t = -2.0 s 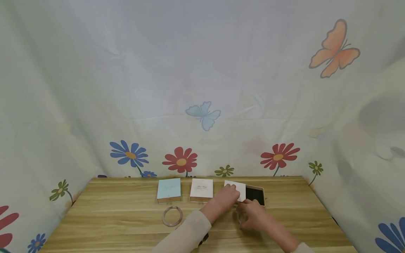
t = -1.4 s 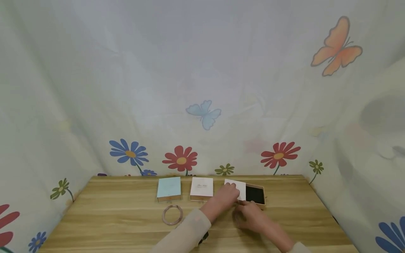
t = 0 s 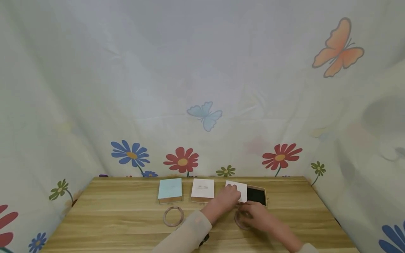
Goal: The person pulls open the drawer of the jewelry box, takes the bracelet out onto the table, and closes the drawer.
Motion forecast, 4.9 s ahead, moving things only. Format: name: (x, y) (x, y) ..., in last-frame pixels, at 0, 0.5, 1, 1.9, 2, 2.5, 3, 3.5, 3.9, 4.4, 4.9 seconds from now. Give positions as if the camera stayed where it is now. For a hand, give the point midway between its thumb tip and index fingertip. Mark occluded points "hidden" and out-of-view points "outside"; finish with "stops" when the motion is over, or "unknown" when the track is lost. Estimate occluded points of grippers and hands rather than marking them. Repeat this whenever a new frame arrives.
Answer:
right hand: (234, 211) (254, 198) (264, 198) (262, 200) (262, 199) (262, 199) (261, 199) stops

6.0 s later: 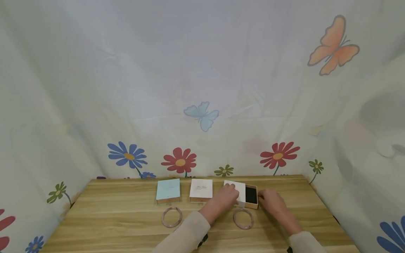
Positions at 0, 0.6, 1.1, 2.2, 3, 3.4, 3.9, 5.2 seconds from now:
right hand: (253, 197) (251, 197) (250, 197) (241, 195) (241, 196) (244, 199) (248, 198) (248, 201)

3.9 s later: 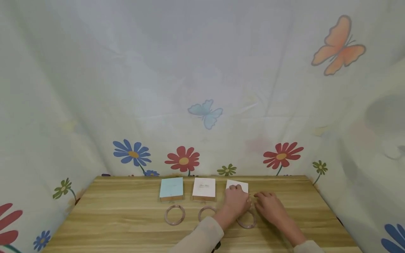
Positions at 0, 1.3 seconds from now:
left hand: (240, 195) (229, 195)

